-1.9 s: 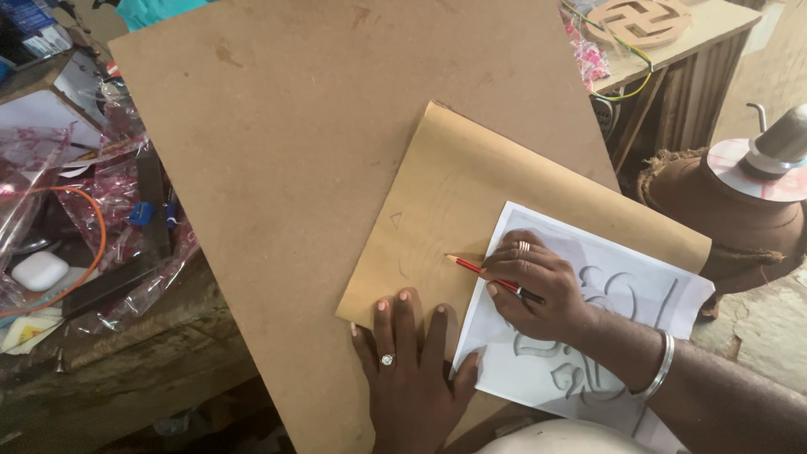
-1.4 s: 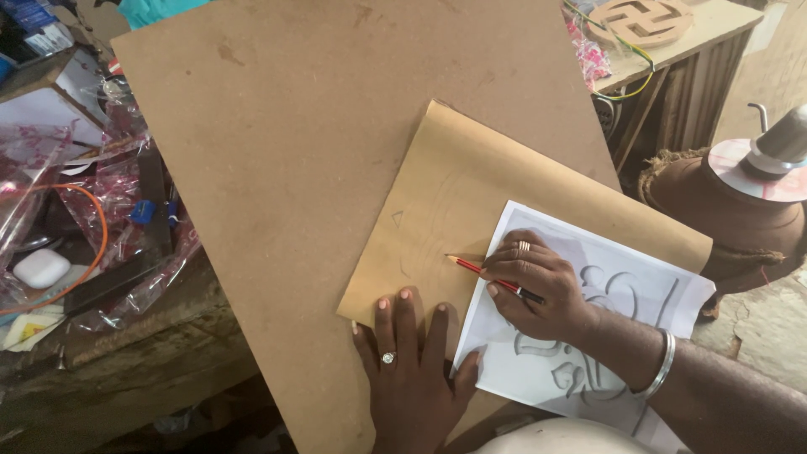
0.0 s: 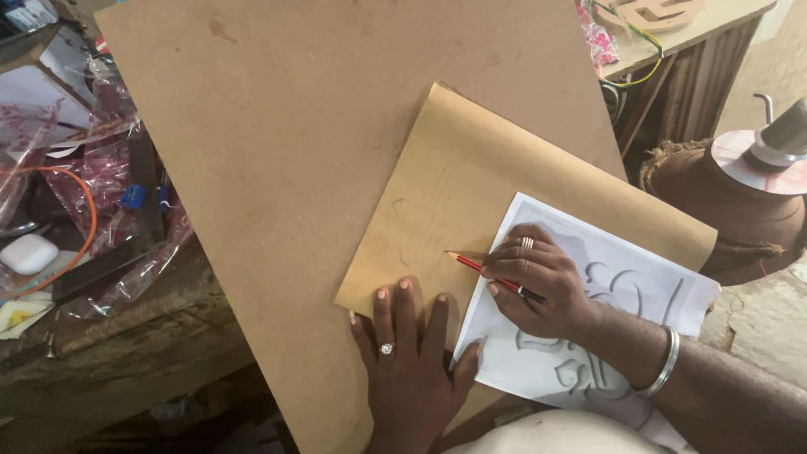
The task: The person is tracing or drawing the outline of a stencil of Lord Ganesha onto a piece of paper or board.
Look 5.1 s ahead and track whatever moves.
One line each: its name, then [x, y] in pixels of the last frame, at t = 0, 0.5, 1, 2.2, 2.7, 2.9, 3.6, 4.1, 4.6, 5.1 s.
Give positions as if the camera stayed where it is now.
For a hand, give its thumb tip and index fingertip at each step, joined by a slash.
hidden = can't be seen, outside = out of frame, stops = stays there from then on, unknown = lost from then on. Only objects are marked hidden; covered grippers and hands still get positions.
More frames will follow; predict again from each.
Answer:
red pencil with black end: [496, 275] [496, 275] [496, 276] [500, 272] [531, 279] [531, 361] [528, 360] [533, 357] [528, 349] [528, 349]
left hand: [475, 342]/[438, 300] [475, 343]/[439, 298] [475, 343]/[439, 298] [476, 343]/[438, 298] [476, 343]/[439, 300] [477, 341]/[441, 297] [483, 351]/[454, 298] [477, 348]/[441, 297] stops
right hand: [492, 282]/[489, 272] [492, 282]/[489, 273] [493, 284]/[489, 272] [497, 279]/[491, 264] [524, 296]/[517, 287] [528, 377]/[522, 372] [540, 379]/[523, 368] [538, 371]/[523, 361] [535, 364]/[521, 352] [534, 364]/[520, 352]

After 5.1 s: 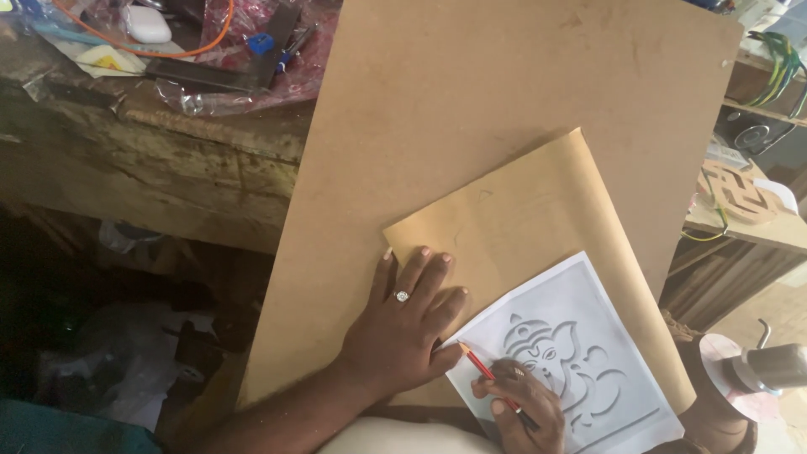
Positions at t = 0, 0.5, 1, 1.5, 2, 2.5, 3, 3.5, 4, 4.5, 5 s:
red pencil with black end: [496, 382] [497, 384] [518, 383] [579, 210] [553, 222] [550, 224] [549, 223] stops
right hand: [493, 397]/[488, 380] [494, 398]/[490, 383] [515, 394]/[508, 379] [563, 211]/[566, 205] [539, 224]/[534, 219] [536, 225]/[533, 219] [534, 223]/[533, 219] [537, 224]/[533, 219] [535, 221]/[533, 218] [533, 220]/[531, 214] [534, 219]/[531, 212]

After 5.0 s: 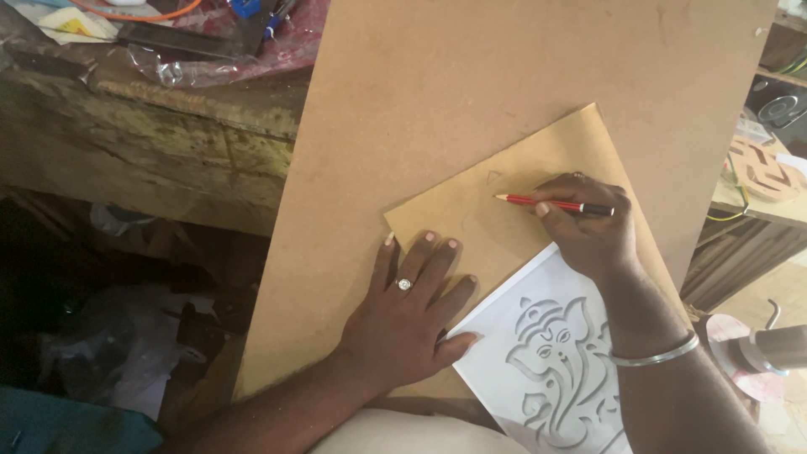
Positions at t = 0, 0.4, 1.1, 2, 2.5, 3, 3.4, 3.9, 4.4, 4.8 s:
right hand: [541, 207]/[538, 199] [542, 202]/[539, 197] [543, 199]/[543, 196] [549, 202]/[547, 196] [550, 202]/[548, 200] stops

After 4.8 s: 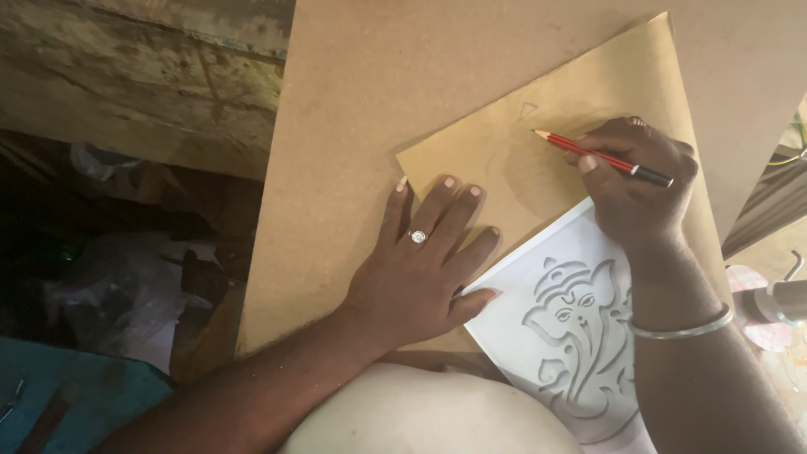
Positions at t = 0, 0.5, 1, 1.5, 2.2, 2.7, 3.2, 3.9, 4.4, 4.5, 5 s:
right hand: [583, 152]/[587, 151] [579, 149]/[586, 148] [580, 148]/[587, 148] [580, 151]/[588, 150] [583, 154]/[589, 145] [585, 154]/[591, 144] [586, 160]/[593, 155] [587, 159]/[593, 149] [586, 160]/[593, 157] [589, 160]/[593, 156] [597, 167]/[593, 159]

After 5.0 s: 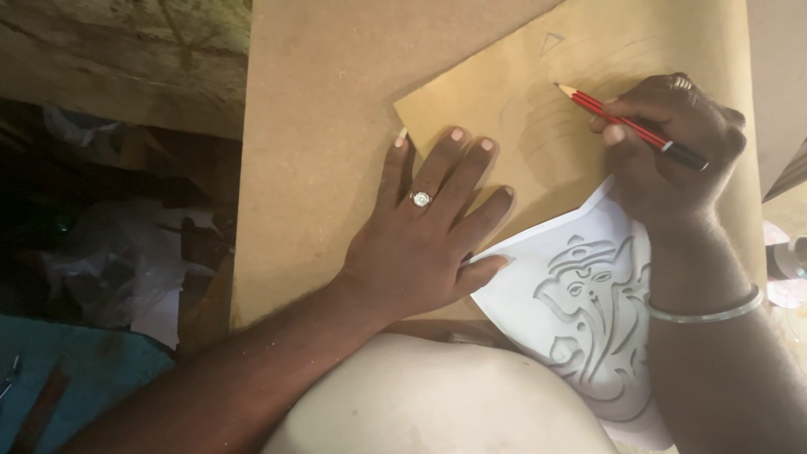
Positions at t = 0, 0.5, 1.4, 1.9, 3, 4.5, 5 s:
red pencil with black end: [632, 125] [633, 126] [630, 130] [633, 130] [611, 351] [617, 291] [621, 262]
white Ganesha stencil sheet: [596, 308] [596, 308] [596, 308] [596, 308] [596, 308] [592, 295] [608, 258]
left hand: [503, 264]/[499, 194] [506, 265]/[499, 194] [505, 266]/[499, 194] [506, 266]/[500, 195] [502, 271]/[501, 200] [496, 287]/[497, 215] [494, 280]/[497, 210]
right hand: [619, 127]/[615, 118] [612, 124]/[617, 120] [617, 131]/[614, 125] [616, 127]/[615, 125] [614, 364]/[614, 332] [576, 320]/[595, 288] [577, 285]/[596, 256]

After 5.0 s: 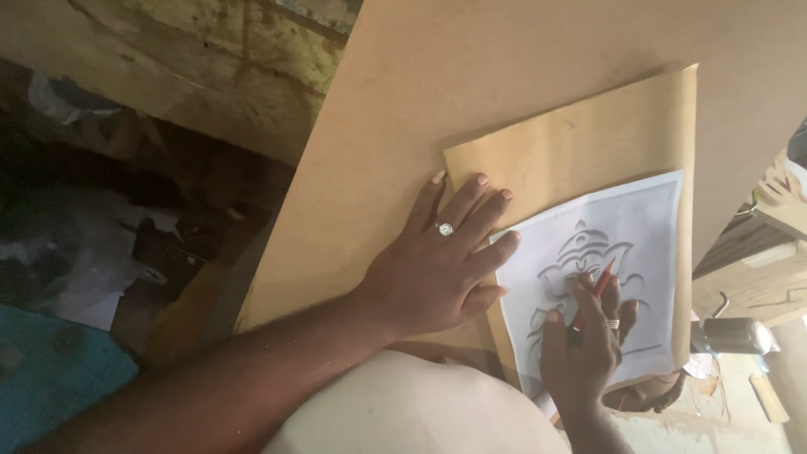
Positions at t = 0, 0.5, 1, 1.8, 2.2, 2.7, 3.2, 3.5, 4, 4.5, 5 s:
red pencil with black end: [593, 296] [579, 313] stops
right hand: [554, 313]/[572, 289] [546, 329]/[559, 309] stops

